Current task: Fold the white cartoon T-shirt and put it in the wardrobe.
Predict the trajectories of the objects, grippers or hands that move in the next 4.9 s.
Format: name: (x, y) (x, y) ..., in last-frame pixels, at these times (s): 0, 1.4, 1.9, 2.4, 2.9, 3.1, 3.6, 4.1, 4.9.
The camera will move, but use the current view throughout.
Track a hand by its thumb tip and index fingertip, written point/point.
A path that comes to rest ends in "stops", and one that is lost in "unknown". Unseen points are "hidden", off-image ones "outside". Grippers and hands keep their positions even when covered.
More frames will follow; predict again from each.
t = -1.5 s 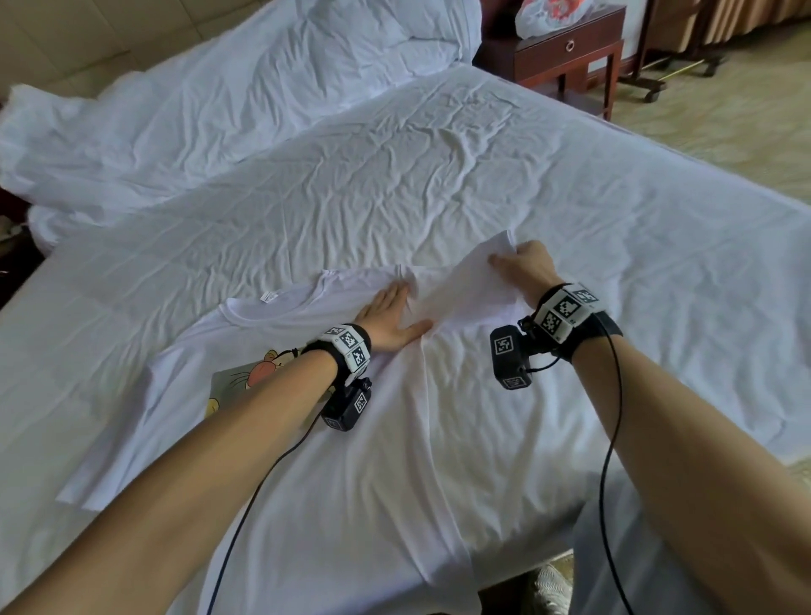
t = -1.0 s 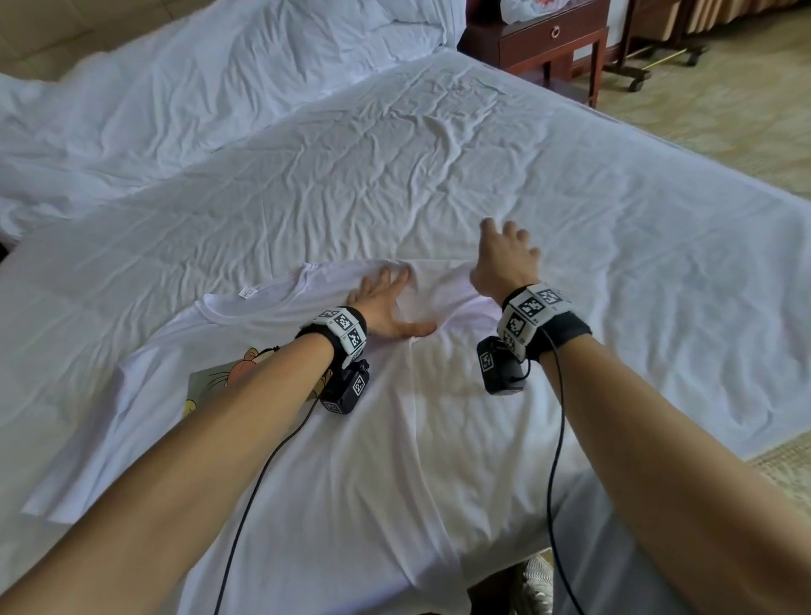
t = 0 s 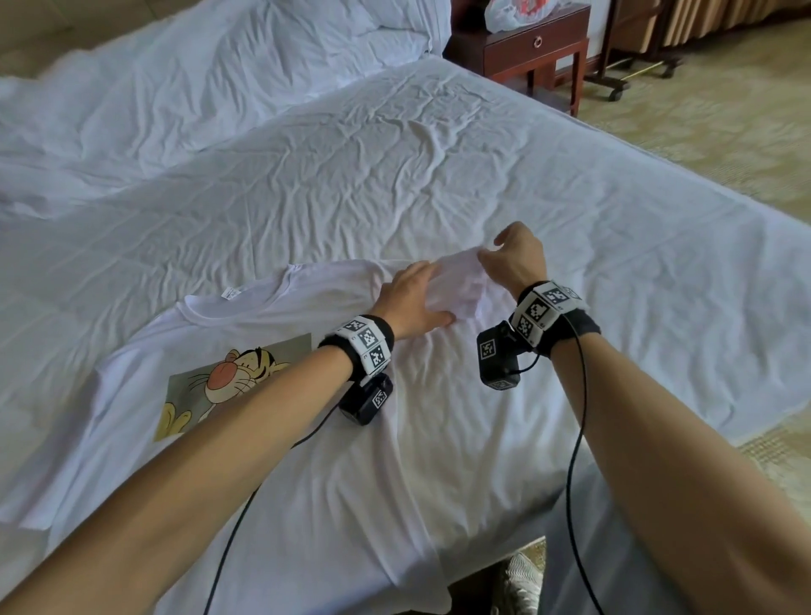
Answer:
white cartoon T-shirt: (272, 450) (261, 441) (256, 439) (264, 443) (261, 449) (261, 450) (267, 452) (261, 468) (264, 454)
left hand: (453, 315)/(436, 264) (484, 333)/(483, 334) (461, 321)/(459, 306) (477, 320)/(472, 306) (477, 343)/(481, 337) (473, 342)/(479, 336) (416, 322)/(419, 312) (177, 404)/(172, 389) outside
right hand: (486, 250)/(498, 245) (482, 242)/(505, 219) (472, 286)/(478, 282) (483, 312)/(506, 309) (478, 267)/(488, 264) (492, 262)/(492, 263) (415, 268)/(420, 227) (359, 322)/(373, 286) (83, 399)/(113, 357)

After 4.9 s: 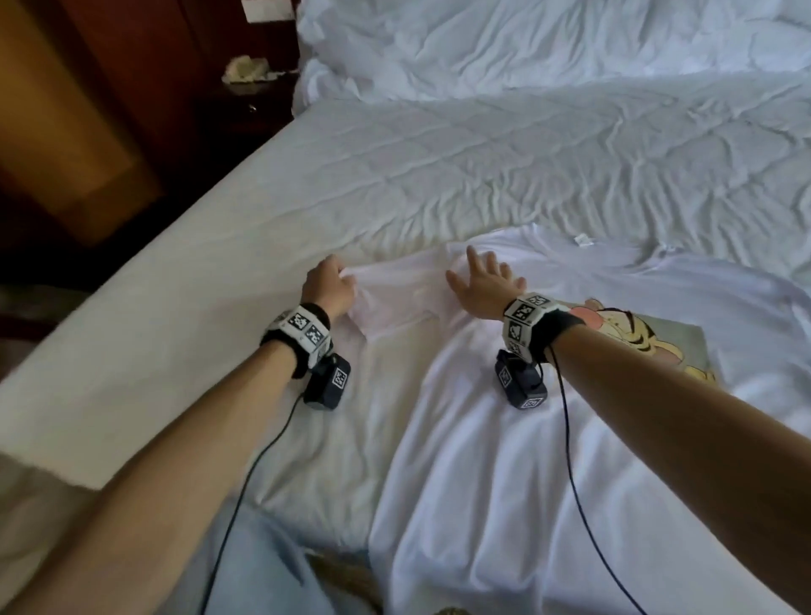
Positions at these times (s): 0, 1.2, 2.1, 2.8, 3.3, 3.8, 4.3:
left hand: (348, 276)/(344, 277) (440, 231)/(429, 249) (429, 247)/(406, 252) (342, 284)/(343, 276) (351, 281)/(338, 268) (369, 320)/(363, 323) (356, 254)/(351, 250)
right hand: (448, 274)/(469, 248) (427, 302)/(448, 267) (433, 304)/(448, 270) (424, 306)/(447, 269) (427, 303)/(447, 270) stops

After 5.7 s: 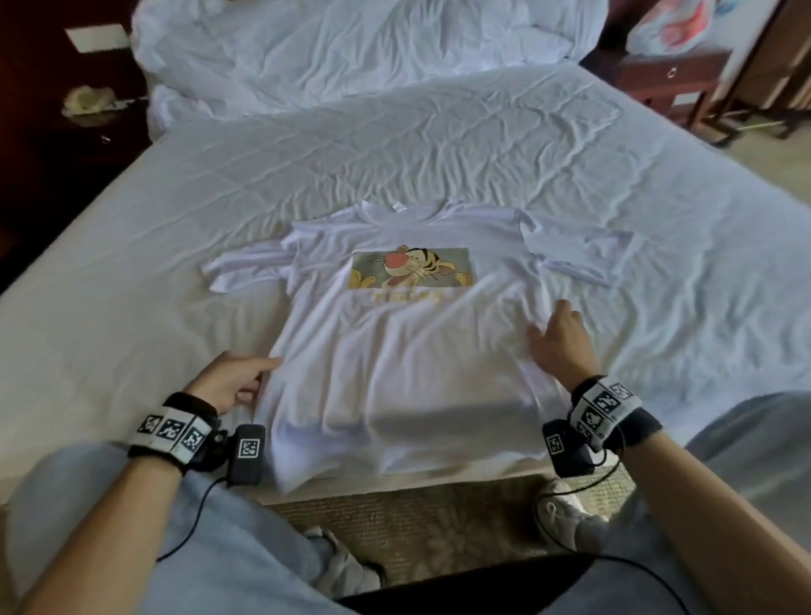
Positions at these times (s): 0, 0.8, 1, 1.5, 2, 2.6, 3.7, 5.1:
left hand: (279, 360)/(273, 367) (283, 404)/(256, 400) (278, 432)/(257, 424) (246, 480)/(217, 469) (254, 380)/(232, 400) (248, 391)/(232, 406) (233, 270)/(212, 272) (294, 279)/(285, 274)
right hand: (534, 328)/(553, 316) (533, 387)/(553, 393) (550, 399)/(566, 406) (582, 443)/(595, 442) (514, 371)/(537, 376) (397, 356)/(401, 331) (286, 293)/(305, 244) (377, 248)/(376, 240)

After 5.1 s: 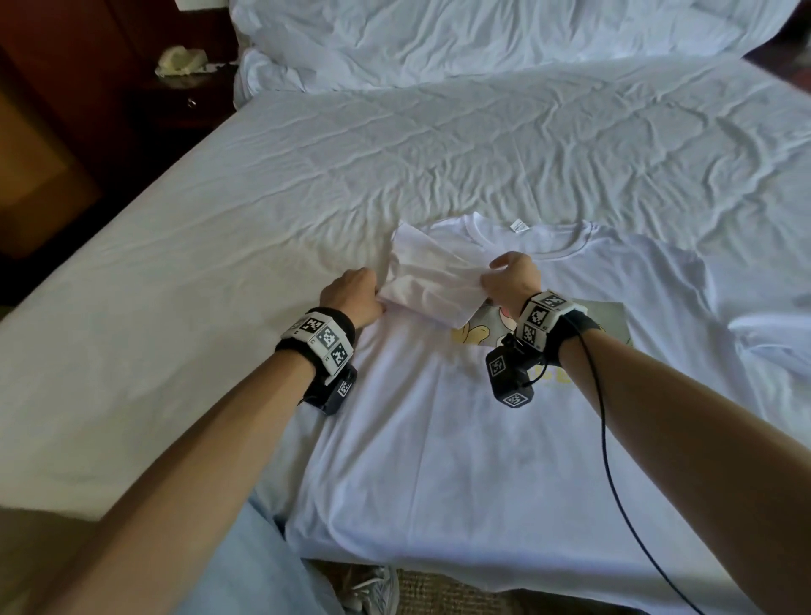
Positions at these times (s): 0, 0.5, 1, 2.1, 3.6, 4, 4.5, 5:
white cartoon T-shirt: (520, 387) (517, 385) (517, 385) (543, 387) (549, 407) (549, 407) (549, 411) (540, 398)
left hand: (380, 304)/(371, 296) (397, 316)/(419, 276) (684, 354)/(661, 309) (751, 370)/(717, 338) (509, 398)/(514, 385) (363, 464)/(351, 434) (331, 529)/(314, 520) outside/(321, 584)
right hand: (490, 277)/(489, 266) (567, 274)/(582, 247) outside (770, 241)/(778, 262) (642, 420)/(629, 416) (706, 557)/(691, 577) (715, 610)/(718, 595) outside

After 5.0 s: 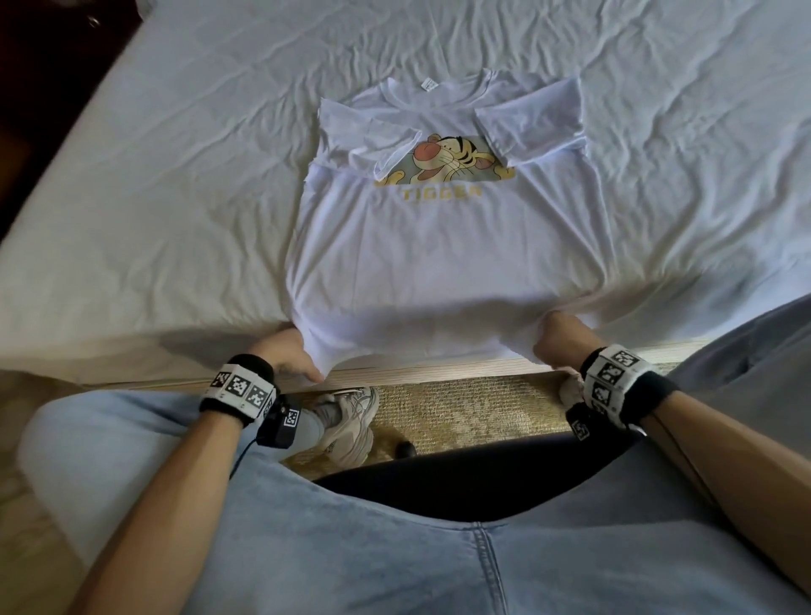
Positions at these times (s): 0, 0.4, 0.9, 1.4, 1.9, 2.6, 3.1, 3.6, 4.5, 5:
white cartoon T-shirt: (450, 218) (449, 221) (451, 211) (450, 203) (445, 167) (451, 157) (448, 157) (447, 163) (454, 129) (455, 131)
left hand: (321, 385)/(306, 361) (371, 321)/(356, 301) (391, 264)/(391, 241) (296, 161)/(303, 167) (274, 118)/(280, 121) (315, 96)/(312, 96) (336, 83)/(328, 78) (355, 94)/(333, 70) (304, 194)/(296, 195) (306, 175)/(297, 180)
right hand: (547, 352)/(545, 351) (542, 312)/(548, 295) (527, 240)/(530, 223) (606, 135)/(591, 148) (622, 97)/(613, 93) (600, 45)/(582, 50) (576, 66)/(569, 57) (566, 64)/(578, 55) (426, 187)/(429, 165) (427, 195)/(421, 165)

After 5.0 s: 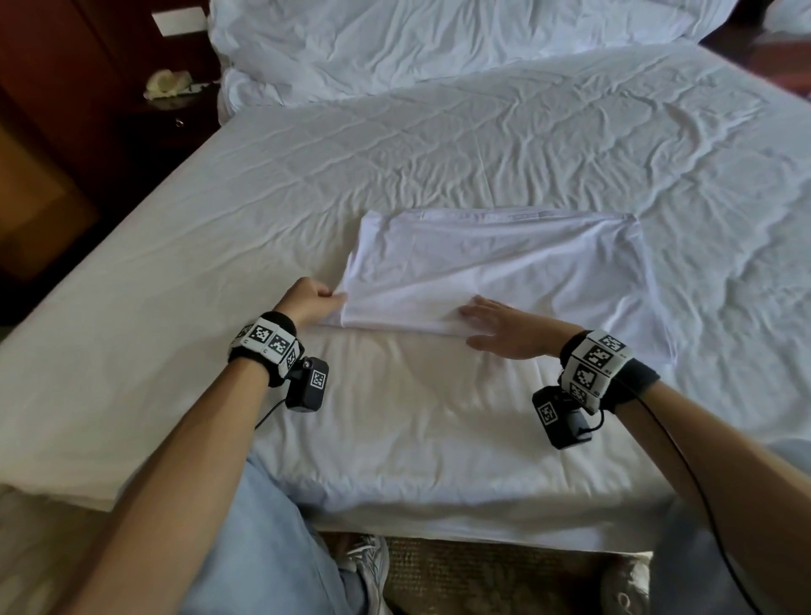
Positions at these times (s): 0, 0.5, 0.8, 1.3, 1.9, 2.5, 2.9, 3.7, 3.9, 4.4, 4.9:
white cartoon T-shirt: (501, 275) (492, 275) (493, 277) (490, 279) (503, 281) (513, 281) (527, 276) (625, 312) (643, 318) (547, 305) (491, 315)
left hand: (336, 300)/(325, 306) (323, 310)/(319, 316) (369, 302)/(352, 281) (435, 350)/(437, 316) (547, 366)/(553, 327) (688, 347)/(676, 341) (686, 336)/(677, 337) outside outside (514, 333)/(518, 341) (402, 333)/(405, 346)
right hand: (464, 340)/(460, 303) (499, 326)/(499, 293) (615, 318)/(622, 293) (665, 361)/(676, 332) (680, 329)/(681, 320) (704, 265)/(683, 277) (678, 225)/(649, 239) outside/(792, 256) outside (602, 188)/(598, 176) (486, 223)/(478, 218)

